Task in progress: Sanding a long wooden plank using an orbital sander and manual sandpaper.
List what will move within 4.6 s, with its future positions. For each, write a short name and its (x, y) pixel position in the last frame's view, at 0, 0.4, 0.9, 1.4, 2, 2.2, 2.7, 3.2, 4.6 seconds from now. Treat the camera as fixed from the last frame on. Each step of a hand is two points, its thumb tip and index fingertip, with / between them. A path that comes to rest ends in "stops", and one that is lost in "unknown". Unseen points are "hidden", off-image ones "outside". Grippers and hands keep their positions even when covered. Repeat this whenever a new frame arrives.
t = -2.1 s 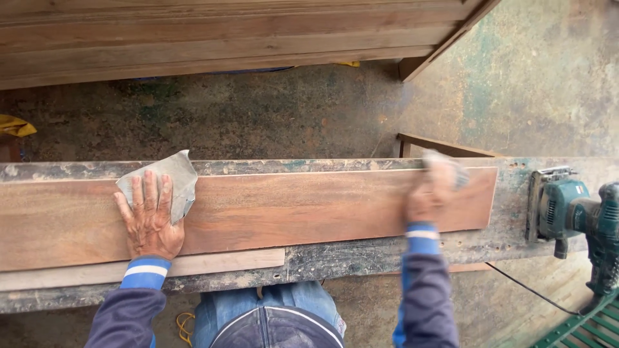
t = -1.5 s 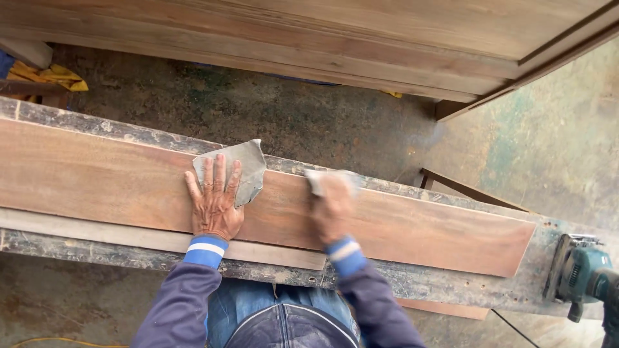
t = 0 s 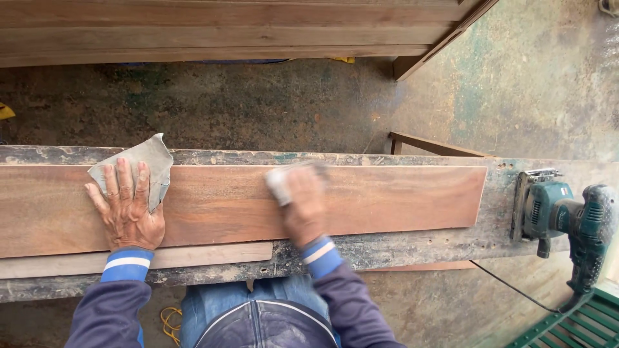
small folded grey sandpaper: (293, 182) (464, 196) (420, 203) (369, 222) (325, 240) (293, 239) (371, 236) (464, 240) (354, 221)
large torn grey sandpaper sheet: (137, 172) (136, 171) (131, 171) (131, 170) (134, 169) (149, 163) (144, 166) (143, 165) (135, 172)
left hand: (161, 197)/(145, 165) (161, 197)/(143, 164) (158, 194)/(140, 163) (158, 193)/(141, 162) (159, 192)/(137, 158) (171, 186)/(150, 152) (171, 191)/(148, 155) (170, 188)/(150, 156) (162, 195)/(144, 162)
right hand: (292, 193)/(289, 176) (451, 192)/(460, 182) (405, 201)/(401, 192) (368, 234)/(361, 219) (331, 254)/(315, 243) (299, 257)/(280, 242) (375, 250)/(359, 236) (450, 247)/(447, 231) (351, 233)/(342, 220)

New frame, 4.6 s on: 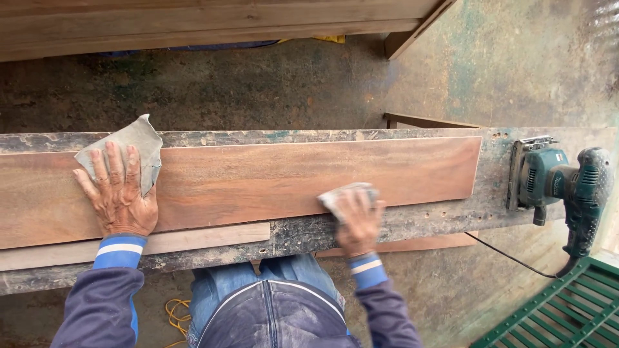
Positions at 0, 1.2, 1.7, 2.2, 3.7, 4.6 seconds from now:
small folded grey sandpaper: (347, 198) (454, 189) (464, 187) (454, 194) (227, 221) outside
large torn grey sandpaper sheet: (125, 156) (118, 153) (118, 154) (116, 154) outside outside
left hand: (154, 179)/(133, 145) (149, 175)/(126, 146) (149, 177)/(127, 147) (148, 178)/(124, 147) outside outside
right hand: (345, 211)/(336, 198) (437, 191)/(440, 180) (444, 187)/(448, 178) (435, 194)/(437, 185) (238, 236)/(205, 227) (17, 188)/outside

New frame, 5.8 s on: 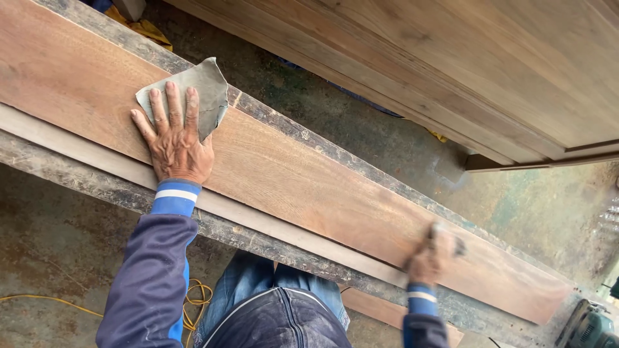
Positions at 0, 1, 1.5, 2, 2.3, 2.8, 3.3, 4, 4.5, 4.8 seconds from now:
small folded grey sandpaper: (445, 242) (333, 179) (347, 201) (375, 237) (302, 204) (291, 211) (396, 255) (380, 269) (416, 280) (326, 239)
large torn grey sandpaper sheet: (188, 99) (180, 93) (180, 94) (179, 97) (180, 100) (182, 103) (235, 144) (227, 151) stops
left hand: (210, 133)/(192, 87) (207, 126)/(188, 86) (205, 127)/(186, 86) (205, 127)/(186, 86) (207, 130)/(184, 90) (214, 134)/(184, 95) (257, 170)/(231, 137) (240, 174)/(226, 143) (252, 171)/(227, 143) (252, 170)/(226, 142)
right hand: (416, 227)/(422, 212) (335, 200)/(333, 178) (331, 213)/(339, 196) (368, 256)/(364, 236) (318, 225)/(291, 209) (295, 235)/(276, 213) (396, 274)/(385, 258) (386, 287)/(370, 273) (426, 299)/(408, 284) (332, 261)/(310, 247)

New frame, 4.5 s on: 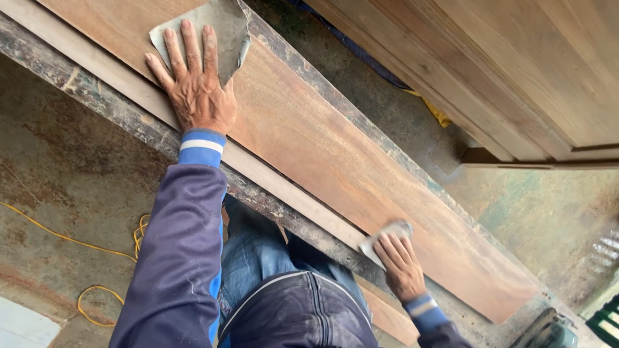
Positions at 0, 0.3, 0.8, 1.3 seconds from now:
small folded grey sandpaper: (386, 242) (299, 174) (375, 204) (402, 210)
right hand: (392, 263)/(376, 241) (301, 199)/(279, 176) (359, 222)/(364, 200) (389, 225)/(395, 206)

